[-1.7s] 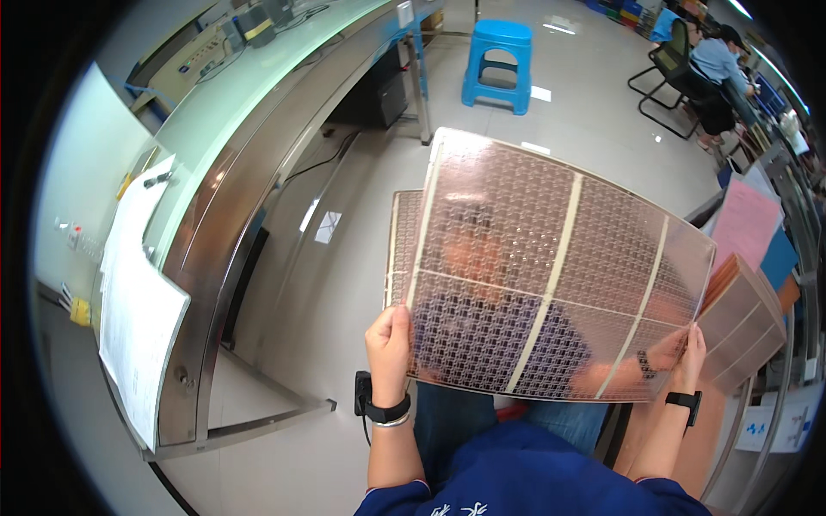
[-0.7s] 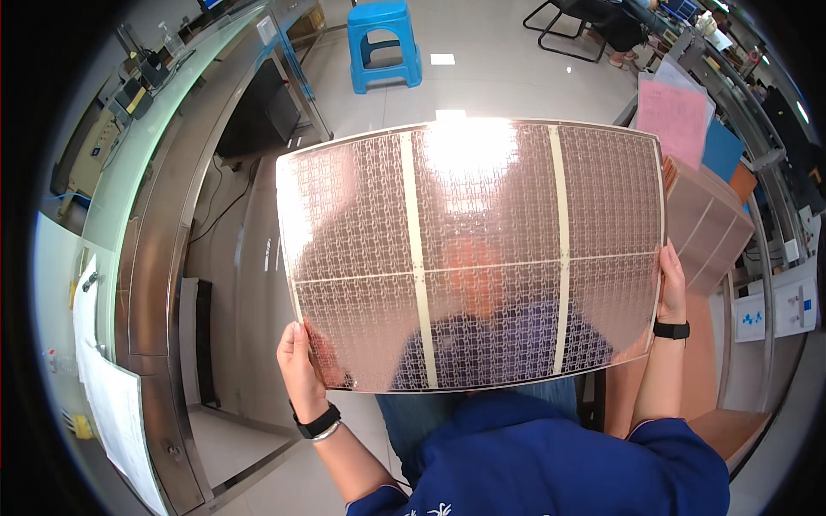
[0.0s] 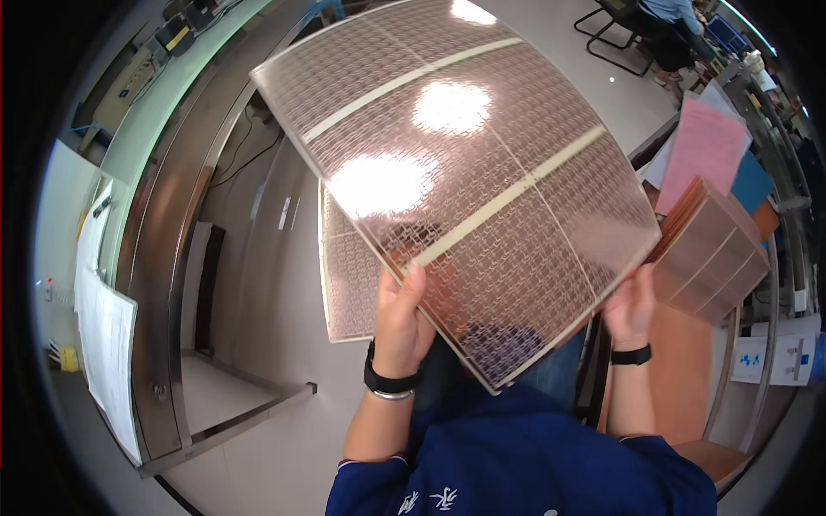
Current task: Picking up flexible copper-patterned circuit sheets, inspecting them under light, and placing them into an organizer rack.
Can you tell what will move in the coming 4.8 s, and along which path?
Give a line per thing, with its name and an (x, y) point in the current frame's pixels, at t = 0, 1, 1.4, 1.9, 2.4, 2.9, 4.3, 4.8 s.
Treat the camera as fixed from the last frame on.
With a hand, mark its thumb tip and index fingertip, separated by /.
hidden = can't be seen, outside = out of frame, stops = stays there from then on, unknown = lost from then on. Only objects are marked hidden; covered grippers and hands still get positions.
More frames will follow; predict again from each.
copper-patterned circuit sheet: (478, 181) (522, 181) (529, 226) (510, 227) (488, 216) (503, 261) (541, 259) (521, 256)
left hand: (416, 267)/(421, 234) (420, 270)/(430, 242) (384, 268)/(393, 250) (336, 278)/(345, 260) (290, 292)/(292, 270) (318, 266)/(317, 250) (387, 303)/(375, 255) (318, 275)/(335, 240)
right hand: (646, 267)/(630, 253) (647, 251)/(629, 237) (699, 273)/(695, 262) (704, 267)/(693, 245) (716, 247)/(715, 230) (689, 231)/(681, 212) (686, 233)/(667, 213) (705, 253)/(683, 230)

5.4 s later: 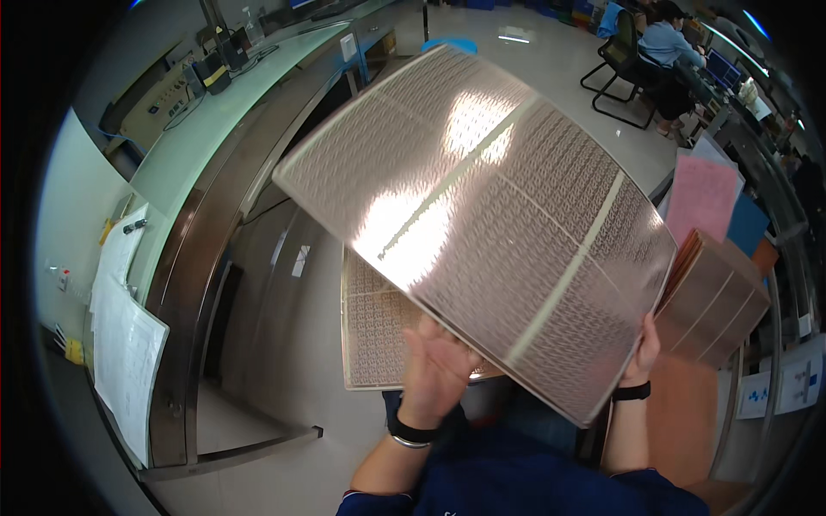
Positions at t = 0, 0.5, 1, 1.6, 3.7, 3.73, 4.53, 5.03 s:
copper-patterned circuit sheet: (503, 226) (520, 224) (541, 224) (596, 230) (734, 413) (733, 409) (708, 312) (709, 309)
left hand: (409, 325)/(441, 287) (437, 330)/(428, 289) (397, 327)/(386, 287) (443, 374)/(436, 322) (379, 322)/(379, 296) (379, 322)/(379, 296) unknown
right hand: (649, 315)/(635, 299) (618, 372)/(619, 329) (604, 383)/(600, 341) (613, 340)/(610, 301) (690, 391)/(687, 388) (687, 389)/(685, 388) (685, 343)/(703, 350) (638, 325)/(667, 323)

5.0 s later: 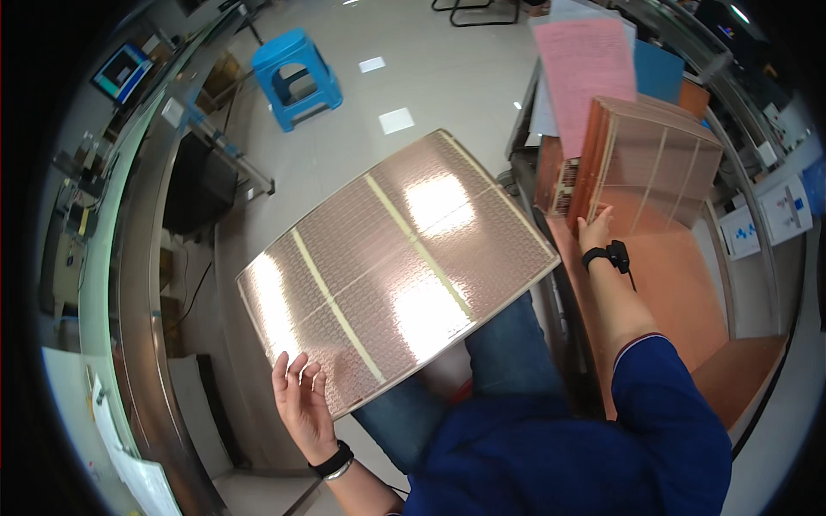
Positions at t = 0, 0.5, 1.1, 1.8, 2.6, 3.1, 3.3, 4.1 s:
copper-patterned circuit sheet: (391, 264) (391, 264) (379, 273) (373, 266) (406, 263) (422, 253) (430, 259) (401, 271)
left hand: (291, 376)/(284, 352) (269, 385)/(265, 367) (288, 375)/(283, 369) (261, 396)/(261, 380) (263, 393)/(270, 385) (267, 392)/(271, 384) (269, 393)/(271, 382) (264, 399)/(267, 382)
right hand: (581, 219)/(613, 205) (589, 216)/(608, 202) (528, 208)/(526, 189) (560, 197)/(545, 190) (618, 220)/(593, 199) (608, 208)/(579, 189) (603, 197)/(570, 184) (613, 191)/(593, 187)

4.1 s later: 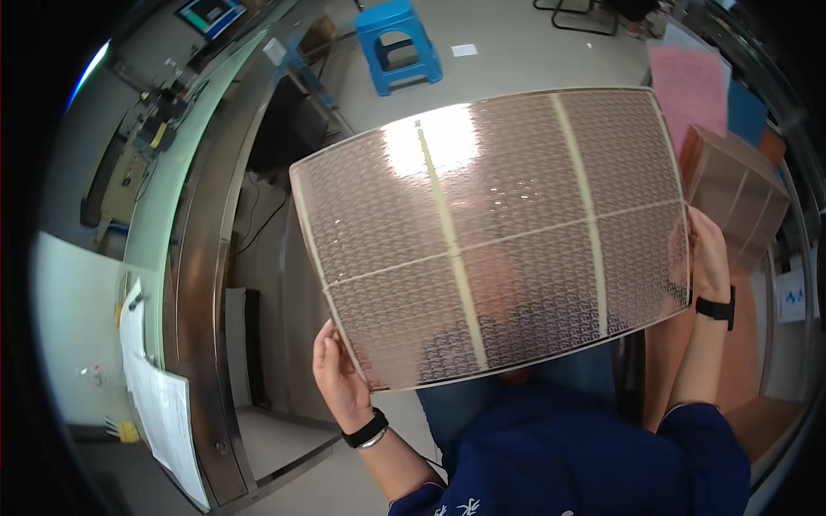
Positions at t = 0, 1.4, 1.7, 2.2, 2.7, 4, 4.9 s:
copper-patterned circuit sheet: (497, 241) (498, 284) (482, 276) (465, 209) (466, 207) (486, 205) (472, 193)
left hand: (326, 337)/(334, 320) (340, 295)/(327, 279) (330, 285)/(322, 271) (377, 307)/(388, 265) (388, 300)/(379, 269) (371, 319)/(369, 289) (357, 325)/(362, 314)
right hand: (695, 213)/(678, 206) (725, 203)/(705, 179) (730, 212)/(699, 187) (636, 221)/(618, 209) (677, 209)/(651, 187) (666, 218)/(633, 202) (711, 198)/(692, 169)

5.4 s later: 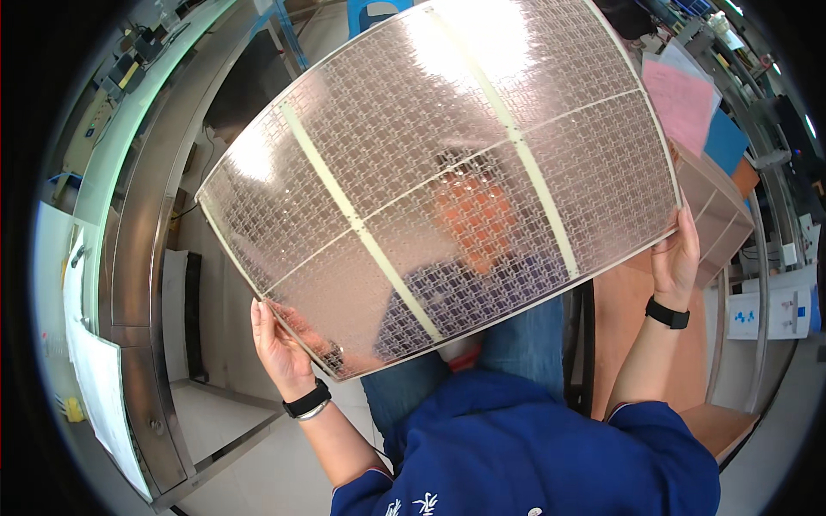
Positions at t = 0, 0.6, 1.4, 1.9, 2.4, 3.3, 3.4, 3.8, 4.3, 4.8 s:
copper-patterned circuit sheet: (445, 181) (475, 163) (481, 165) (483, 155) (493, 250) (469, 181) (471, 172) (479, 175) (483, 173) (474, 172)
left hand: (262, 310)/(258, 297) (250, 317)/(251, 307) (242, 319)/(243, 313) (241, 320)/(241, 310) (231, 321)/(212, 303) (305, 273)/(285, 235) (303, 275)/(279, 234) (317, 292)/(271, 247) (323, 302)/(278, 253) (318, 311)/(275, 265)
right hand: (686, 209)/(672, 183) (687, 212)/(660, 189) (667, 225)/(661, 227) (667, 232)/(661, 230) (699, 194)/(694, 178) (681, 218)/(667, 198) (682, 227)/(669, 208) (674, 223)/(665, 210) (672, 230)/(670, 225) (669, 230)/(662, 214)

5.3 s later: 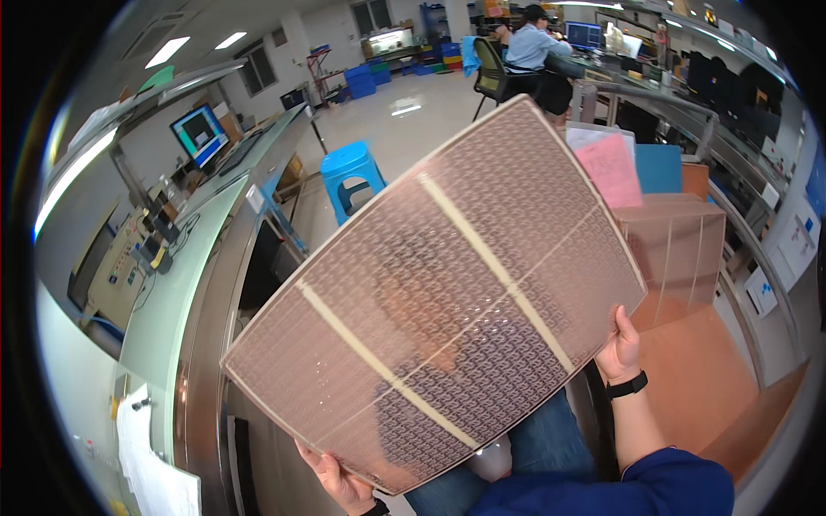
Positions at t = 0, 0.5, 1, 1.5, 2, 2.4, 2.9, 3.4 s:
copper-patterned circuit sheet: (445, 303) (491, 305) (547, 277) (717, 325) (686, 328) (664, 265) stops
copper-patterned circuit sheet: (452, 363) (452, 363) (452, 363) (452, 363) (452, 363) (452, 363) (441, 372) (437, 373)
left hand: (329, 456)/(299, 432) (340, 447)/(318, 424) (391, 431)/(368, 402) (373, 417)/(358, 393) (368, 419)/(355, 399) (348, 428)/(341, 412) (342, 441)/(332, 437) (337, 441)/(335, 436)
right hand: (626, 306)/(616, 298) (613, 322)/(597, 295) (603, 336)/(598, 304) (786, 317)/(781, 309) (744, 300)/(734, 302) (637, 298)/(634, 287) (571, 337)/(571, 317) (572, 334)/(572, 316)

